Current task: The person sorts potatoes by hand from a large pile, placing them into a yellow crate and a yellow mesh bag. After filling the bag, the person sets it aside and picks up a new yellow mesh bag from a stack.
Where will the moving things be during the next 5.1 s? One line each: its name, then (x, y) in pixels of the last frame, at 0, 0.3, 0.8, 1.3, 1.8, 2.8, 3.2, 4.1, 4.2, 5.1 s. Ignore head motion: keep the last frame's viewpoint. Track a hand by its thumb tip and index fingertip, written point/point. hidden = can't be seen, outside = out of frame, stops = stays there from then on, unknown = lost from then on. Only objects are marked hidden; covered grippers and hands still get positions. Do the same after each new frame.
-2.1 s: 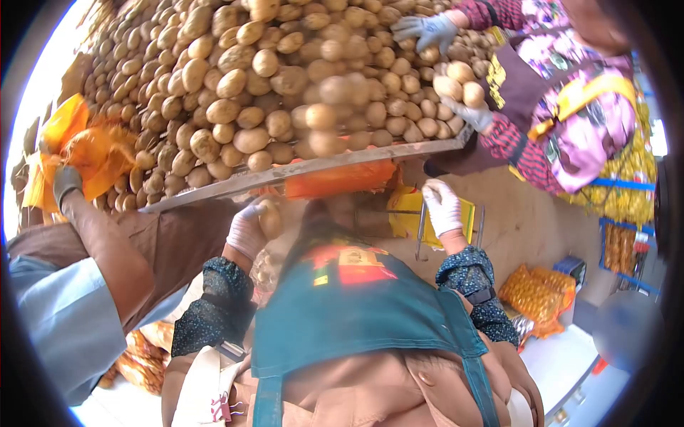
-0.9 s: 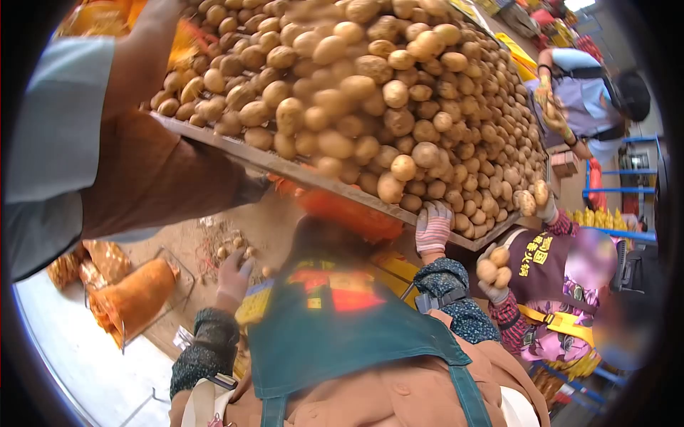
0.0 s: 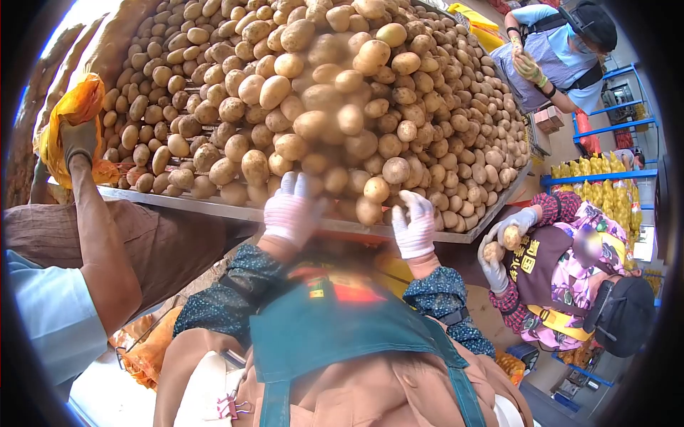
round tan potato: hidden hidden (365, 178) outside hidden hidden hidden hidden hidden hidden
handful of tan potatoes: hidden hidden hidden hidden hidden (304, 122) (317, 136) (414, 255) (420, 267) hidden
pair of tan potatoes: hidden hidden hidden hidden hidden (351, 74) (408, 139) (413, 280) (416, 286) hidden
left hand: (323, 206)/(303, 174) (325, 182)/(317, 150) (369, 196)/(360, 168) (342, 198)/(339, 186) (303, 171)/(300, 135) (284, 93)/(314, 101) (302, 101)/(335, 110) (426, 245)/(422, 251) (435, 255)/(431, 259) (315, 199)/(321, 170)
right hand: (396, 209)/(404, 192) (362, 196)/(364, 176) (360, 206)/(360, 175) (528, 29)/(518, 14) (386, 144)/(393, 122) (351, 88)/(357, 60) (440, 118)/(391, 111) (424, 275)/(417, 271) (427, 283)/(421, 279) (359, 188)/(358, 166)

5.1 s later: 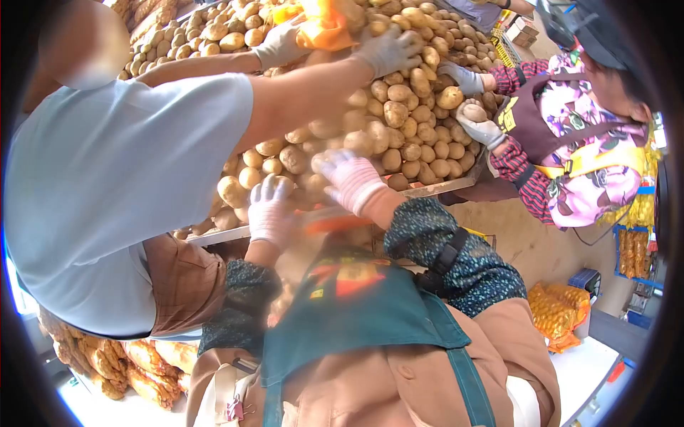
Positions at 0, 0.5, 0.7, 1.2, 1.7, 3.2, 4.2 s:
pair of pale potatoes: hidden hidden hidden (351, 170) (328, 152) (453, 254) hidden
left hand: (289, 212)/(284, 180) (286, 198)/(277, 170) (288, 192)/(283, 167) (290, 180)/(288, 155) (305, 167)/(310, 159) (406, 182)/(404, 172) (320, 132)/(325, 144)
right hand: (331, 186)/(321, 162) (347, 187)/(360, 184) (326, 194)/(352, 177) (343, 173)/(339, 166) (331, 157)/(322, 154) (466, 235)/(456, 239) (393, 97)/(373, 99)

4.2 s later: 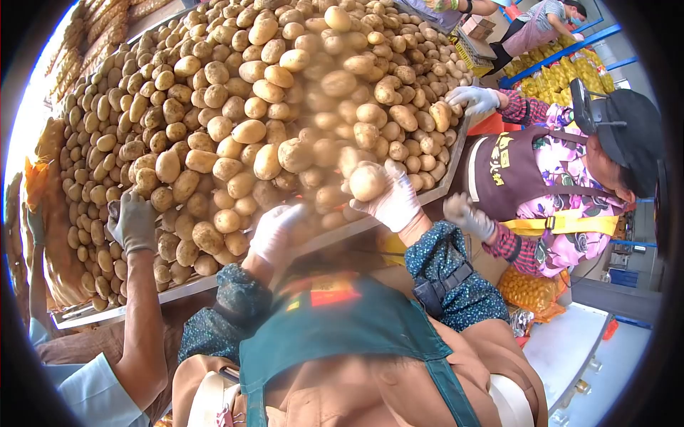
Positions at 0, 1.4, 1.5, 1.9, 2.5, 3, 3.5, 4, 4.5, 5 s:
pair of yellow-brown potatoes: (367, 181) (418, 246) (431, 256) (443, 285) (467, 297) hidden hidden hidden hidden hidden
handful of brown potatoes: hidden (373, 241) (392, 250) (435, 284) (451, 268) hidden hidden hidden hidden hidden
oval tan potato: hidden hidden hidden hidden hidden hidden hidden (426, 65) (480, 37) hidden
left hand: (302, 206)/(307, 215) (374, 230)/(388, 226) (396, 244)/(405, 235) (449, 280)/(445, 275) (462, 256)/(458, 256) (444, 265)/(443, 253) (331, 225)/(328, 203) (294, 180)/(296, 177) (294, 183)/(297, 183) (290, 173)/(296, 176)
right hand: (387, 163)/(361, 161) (426, 252)/(408, 225) (438, 259)/(423, 235) (456, 278)/(442, 274) (479, 299)/(470, 286) (441, 273)/(452, 254) (401, 174)/(391, 164) (434, 60)/(427, 63) (489, 28)/(484, 29) (388, 74)/(385, 71)

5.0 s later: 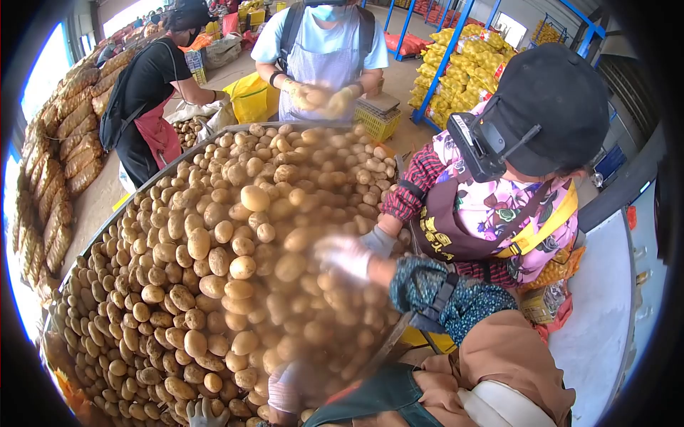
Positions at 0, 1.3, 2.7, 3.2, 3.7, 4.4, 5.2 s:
yellowish potatoes: hidden hidden (271, 413) (352, 391) (448, 349) hidden hidden
handful of large potatoes: hidden hidden hidden (232, 384) (262, 403) (267, 406) (273, 409)
left hand: (296, 366)/(301, 365) (263, 420)/(241, 415) (250, 423)/(260, 408) (262, 395)/(228, 384) (251, 414)/(254, 392) (285, 370)/(258, 349) (250, 409)/(276, 390)
right hand: (320, 252)/(316, 247) (281, 388)/(259, 380) outside/(269, 398) (360, 408)/(339, 384) (442, 342)/(442, 341) (395, 348)/(392, 336) (314, 355)/(296, 344)

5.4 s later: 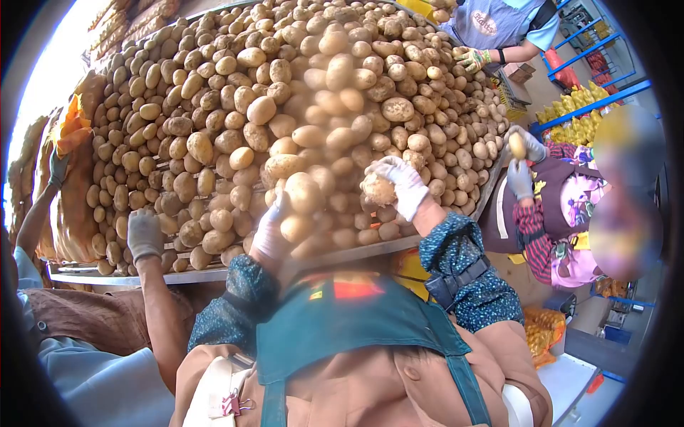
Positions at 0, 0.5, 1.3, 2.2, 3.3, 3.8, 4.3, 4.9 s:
handful of large potatoes: (300, 206) (285, 209) (424, 260) hidden hidden hidden hidden hidden
dirt-speckled potatoes: (378, 188) (342, 134) (455, 287) (447, 307) hidden hidden hidden hidden
oblong tan potato: hidden hidden hidden hidden (446, 83) (515, 60) hidden hidden
pair of mottled and smooth potatoes: hidden hidden hidden hidden hidden hidden (304, 123) (360, 146)
left hand: (281, 190)/(312, 187) (264, 200)/(294, 189) (429, 239)/(436, 245) (422, 262)/(420, 251) (313, 162)/(301, 134) (312, 159)/(302, 132) (295, 153)/(279, 132) (242, 140)/(255, 146)
right hand: (376, 166)/(371, 162) (328, 143)/(336, 120) (472, 270)/(453, 258) (458, 301)/(448, 293) (449, 78)/(439, 76) (523, 57)/(509, 61) (315, 134)/(309, 113) (346, 124)/(341, 130)

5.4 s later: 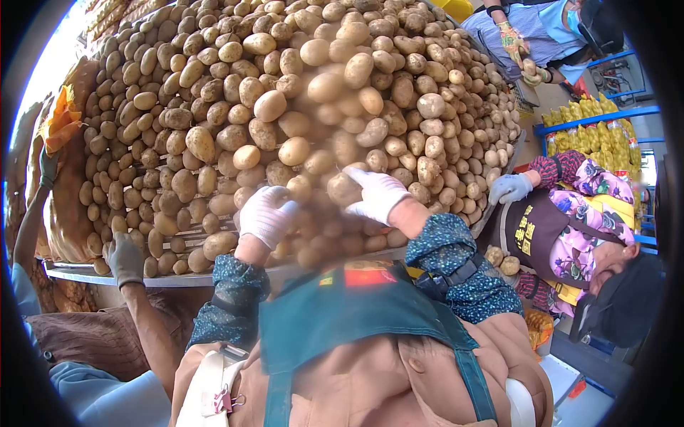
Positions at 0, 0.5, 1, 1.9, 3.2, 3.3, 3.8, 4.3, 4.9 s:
pair of mottled and smooth potatoes: (345, 189) (383, 200) (414, 246) (446, 333) hidden hidden hidden hidden hidden
pair of large oval potatoes: (280, 200) (300, 185) (323, 216) (440, 297) hidden hidden hidden hidden hidden
left hand: (294, 205)/(284, 186) (307, 205)/(296, 176) (301, 195)/(341, 192) (457, 284)/(451, 291) (363, 238)/(364, 220) (363, 239)/(365, 220) (373, 249)/(371, 233) (349, 260)/(354, 250) (224, 248)/(215, 225)
right hand: (351, 210)/(351, 169) (405, 193)/(360, 189) (431, 248)/(397, 229) (452, 329)/(445, 320) (449, 299)/(443, 295) (444, 300)/(440, 297) (439, 294)/(436, 289) (394, 262)/(394, 251) (273, 246)/(254, 231)

